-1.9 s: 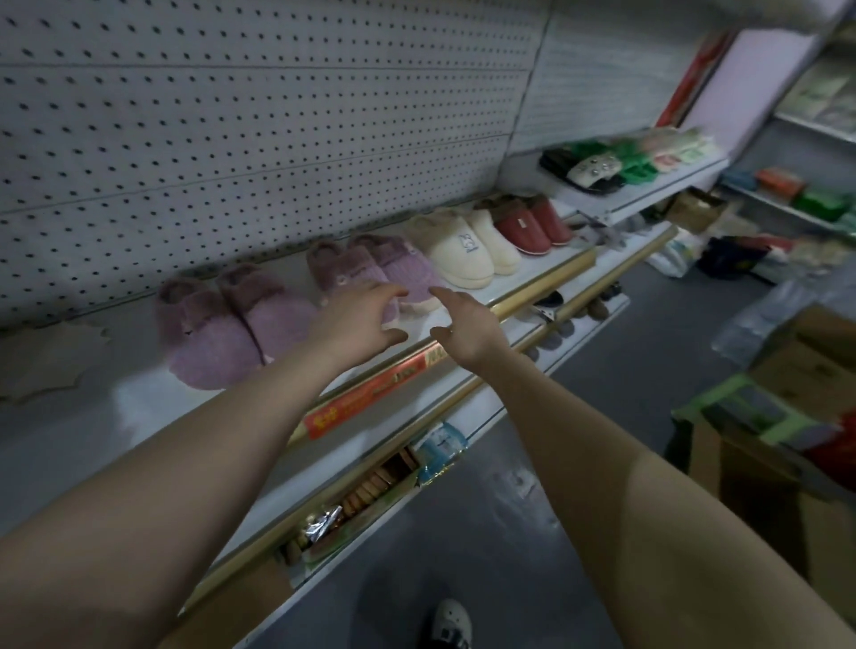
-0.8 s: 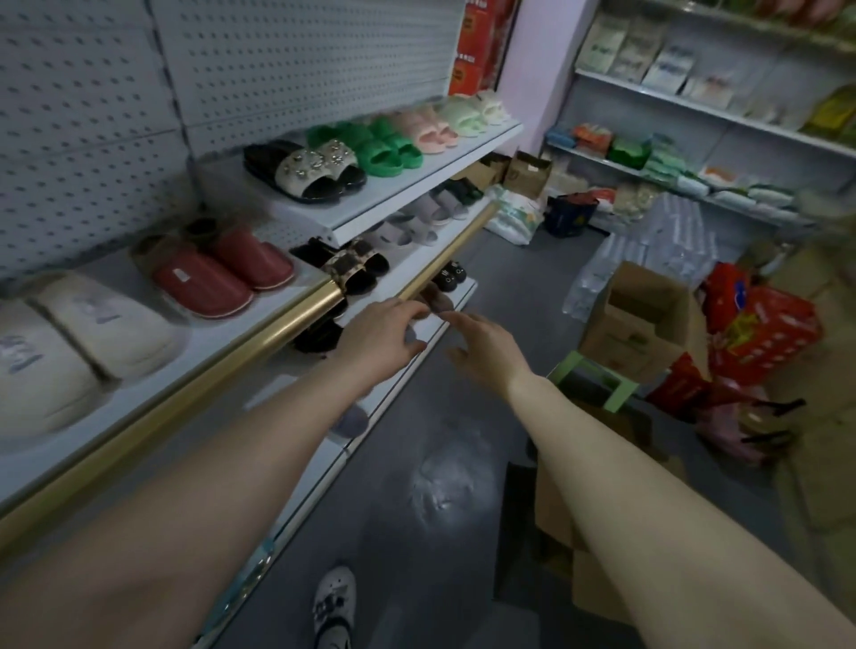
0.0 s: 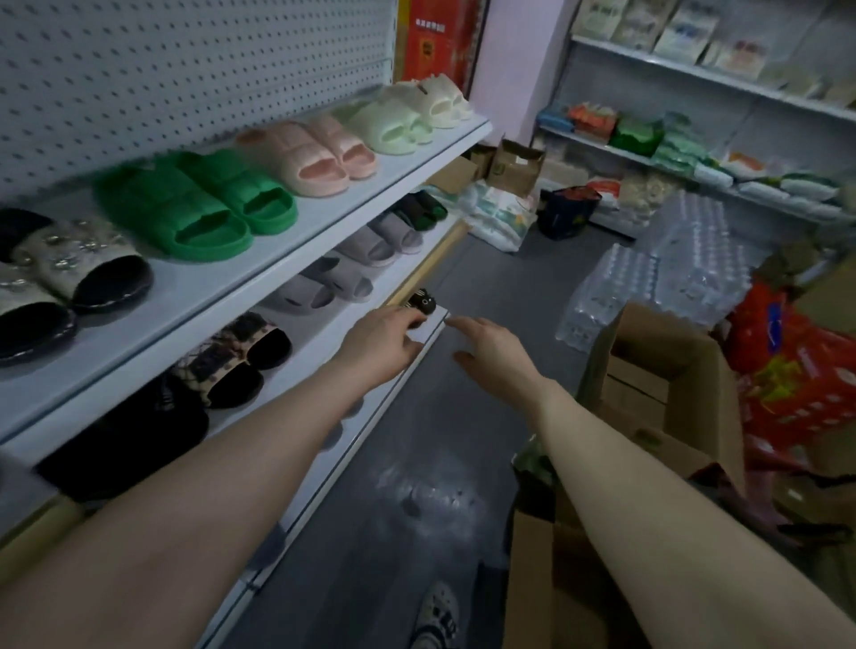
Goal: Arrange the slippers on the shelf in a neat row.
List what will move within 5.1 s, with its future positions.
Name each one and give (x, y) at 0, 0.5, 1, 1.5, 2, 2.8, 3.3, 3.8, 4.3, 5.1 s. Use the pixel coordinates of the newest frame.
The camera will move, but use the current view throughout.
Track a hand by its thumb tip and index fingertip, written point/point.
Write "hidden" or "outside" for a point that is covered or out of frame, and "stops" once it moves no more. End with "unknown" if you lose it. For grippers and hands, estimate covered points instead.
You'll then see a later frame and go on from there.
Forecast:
left hand: (420, 343)/(424, 313) (491, 253)/(489, 228) (478, 204)/(472, 186) (466, 191)/(450, 177) (454, 206)/(437, 193) (448, 225)/(435, 223) (436, 226)/(424, 217) (443, 228)/(428, 218) (421, 236)/(404, 228) (394, 244)/(379, 231)
right hand: (461, 352)/(448, 316) (522, 253)/(508, 233) (501, 197)/(488, 184) (475, 188)/(458, 180) (463, 198)/(446, 191) (451, 207)/(435, 199) (439, 212)/(423, 202) (447, 211)/(431, 203) (429, 219)/(412, 210) (414, 220)/(399, 208)

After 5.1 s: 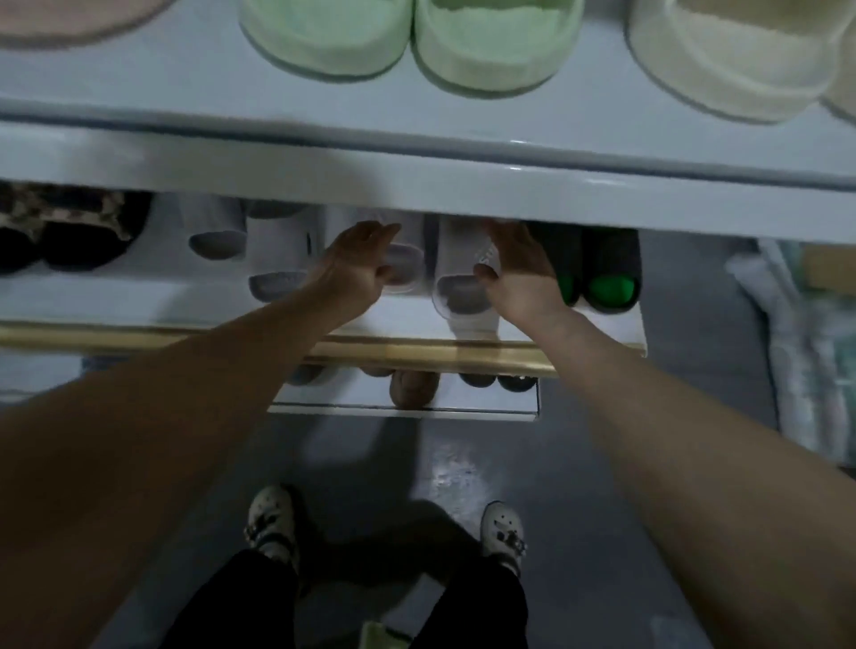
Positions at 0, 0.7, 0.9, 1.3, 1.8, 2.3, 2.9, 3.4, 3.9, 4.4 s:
light gray lettered slide: (395, 249) (404, 220) (409, 221) (427, 209) (426, 218) (431, 236) (429, 231) (429, 222) (428, 221) (436, 216)
light gray lettered slide: (465, 265) (465, 248) (460, 250) (463, 252) (462, 252) (464, 257) (454, 262) (452, 249) (447, 254) (450, 261)
left hand: (384, 269)/(389, 227) (389, 249)/(385, 175) (406, 255)/(405, 177) (414, 243)/(415, 175) (411, 251)/(413, 184) (414, 272)/(412, 197) (420, 313)/(426, 230) (416, 300)/(424, 224) (411, 305)/(418, 227) (306, 243)/(293, 183)
right hand: (479, 266)/(485, 221) (464, 265)/(501, 226) (450, 244)/(483, 208) (441, 243)/(474, 203) (444, 239)/(475, 203) (440, 241)/(474, 204) (438, 264)/(461, 223) (440, 253)/(461, 212) (432, 256)/(458, 212) (318, 242)/(330, 201)

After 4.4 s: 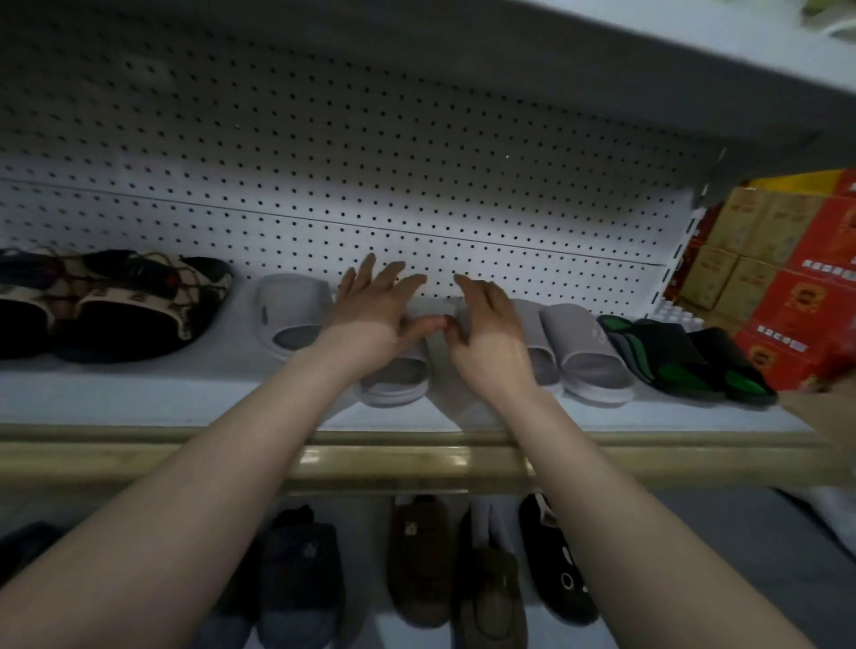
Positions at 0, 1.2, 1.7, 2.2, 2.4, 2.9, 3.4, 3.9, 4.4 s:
plain gray slide: (294, 314) (317, 349) (322, 340) (330, 332) (331, 332) (332, 332) (320, 337) stops
plain gray slide: (395, 361) (382, 347) (374, 342) (381, 336) (381, 335) (378, 337) (367, 341) stops
left hand: (442, 317)/(423, 268) (316, 360)/(316, 291) (320, 357)/(318, 283) (317, 338)/(329, 279) (322, 337)/(331, 278) (319, 341)/(327, 279) (301, 340)/(312, 281) (314, 344)/(315, 279) (119, 293)/(128, 230)
right hand: (452, 321)/(461, 284) (352, 337)/(376, 292) (318, 362)/(370, 294) (328, 349)/(380, 290) (325, 349)/(380, 292) (326, 351)/(379, 292) (336, 335)/(375, 293) (339, 330)/(375, 291) (161, 301)/(168, 238)

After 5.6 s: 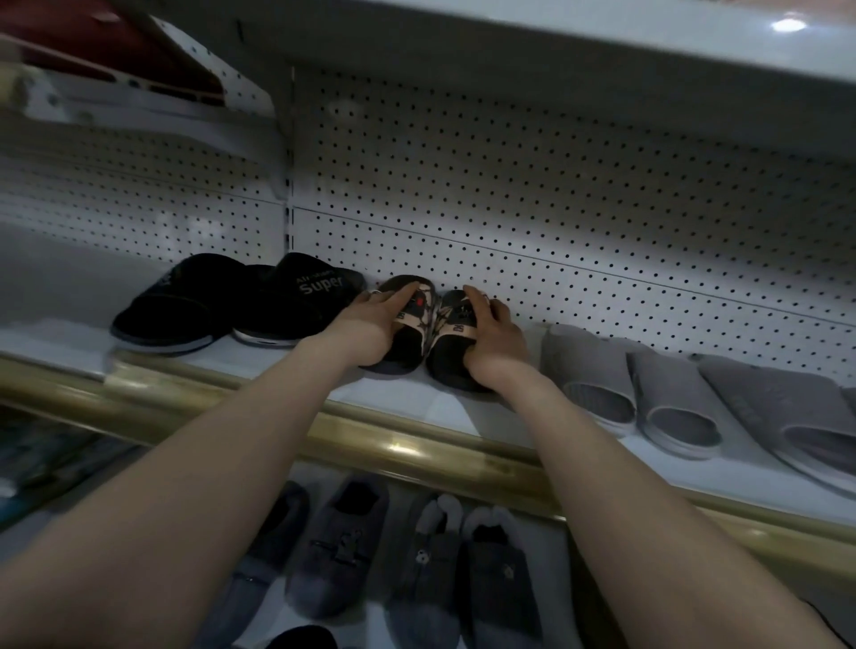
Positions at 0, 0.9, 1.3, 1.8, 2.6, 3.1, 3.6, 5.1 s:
beige patterned black slide: (401, 324) (409, 334) (410, 328) (404, 333) (376, 321) stops
beige patterned black slide: (461, 340) (467, 350) (465, 349) (469, 350) (485, 349) stops
black Super slide: (181, 304) (181, 304) (181, 304) (181, 304) (188, 295) (190, 300) (212, 300) (213, 302)
black Super slide: (297, 300) (297, 300) (297, 300) (297, 300) (287, 303) (280, 317) (289, 327) (308, 318)
left hand: (398, 321)/(411, 277) (431, 336)/(432, 288) (436, 335)/(428, 282) (423, 325)/(422, 276) (224, 306)/(210, 263) (216, 300)/(189, 250) (243, 301)/(224, 257) (365, 294)/(360, 245)
right hand: (475, 351)/(464, 287) (447, 344)/(472, 293) (447, 333)/(473, 296) (442, 311)/(465, 278) (282, 306)/(289, 253) (285, 319)/(283, 265) (297, 328)/(283, 271) (396, 304)/(402, 258)

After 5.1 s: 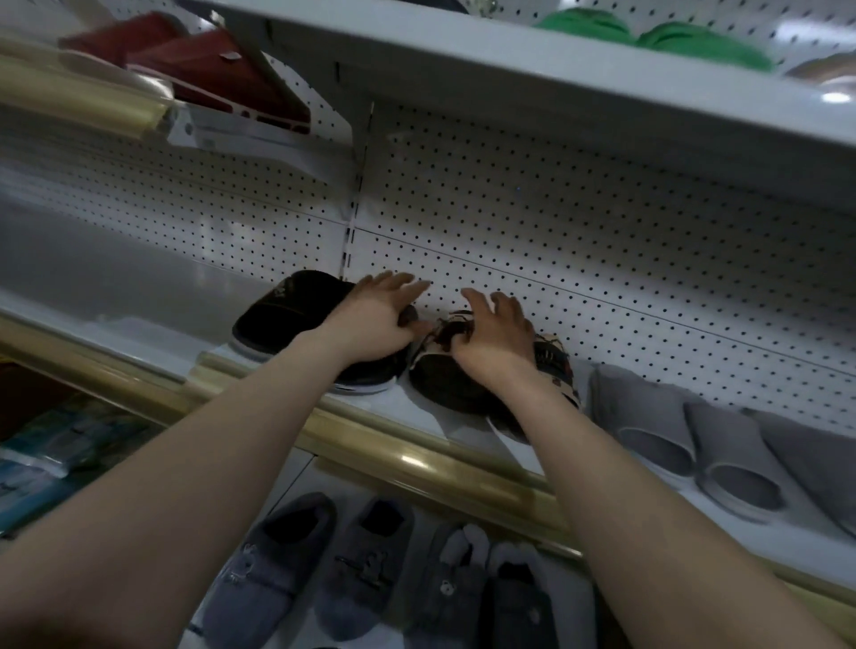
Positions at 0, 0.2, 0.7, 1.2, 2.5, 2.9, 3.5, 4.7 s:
light gray lettered slide: (816, 462) (816, 462) (816, 462) (816, 462) (816, 462) (816, 462) outside (850, 482)
plain gray slide: (643, 420) (643, 420) (643, 420) (643, 420) (683, 440) (680, 436) (680, 436) hidden
plain gray slide: (734, 458) (734, 458) (734, 458) (734, 458) (750, 462) (773, 467) stops
beige patterned black slide: (449, 364) (467, 364) (488, 369) (492, 373) (492, 373) (492, 373) hidden hidden
beige patterned black slide: (542, 384) (533, 393) (539, 392) (542, 392) (500, 375) (500, 375) (500, 375) hidden
left hand: (432, 321)/(429, 273) (467, 364)/(476, 306) (472, 354)/(498, 307) (544, 358)/(552, 309) (730, 467)/(721, 396) outside/(841, 396) outside outside
right hand: (458, 333)/(466, 288) (490, 338)/(506, 327) (526, 363)/(527, 351) (579, 350)/(579, 332) (727, 432)/(737, 407) outside outside outside

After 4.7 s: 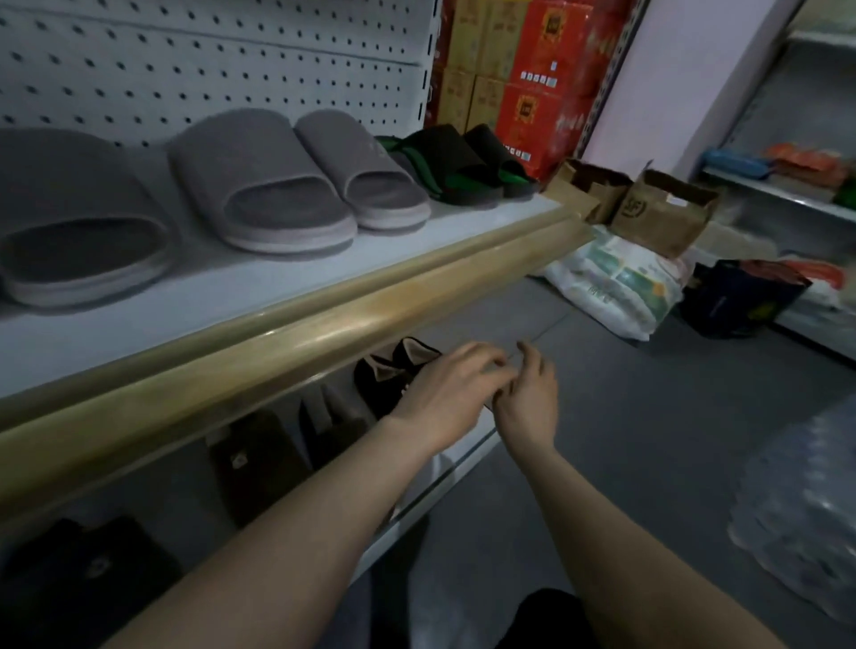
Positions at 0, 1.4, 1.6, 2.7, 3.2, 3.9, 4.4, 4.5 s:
black cat-face slipper: (383, 383) (406, 398) (407, 403) (406, 396) stops
black cat-face slipper: (417, 357) (442, 377) (444, 380) stops
brown fleece-lined slipper: (257, 464) (257, 464) (257, 464) (257, 464) (261, 468) (282, 510) (280, 479) (279, 477)
brown fleece-lined slipper: (332, 428) (332, 428) (332, 428) (332, 428) (347, 462) (354, 460) (341, 437) (339, 436)
left hand: (473, 393)/(510, 371) (438, 440)/(417, 389) (439, 443)/(417, 391) (354, 430)/(320, 387) (296, 468)/(250, 416) (318, 547)/(268, 449) (313, 511)/(248, 438) (312, 508)/(250, 433)
right hand: (508, 377)/(522, 343) (444, 416)/(464, 377) (446, 423)/(465, 378) (383, 394)/(378, 359) (308, 464)/(317, 411) (352, 506)/(354, 441) (330, 486)/(336, 429) (325, 480)/(334, 428)

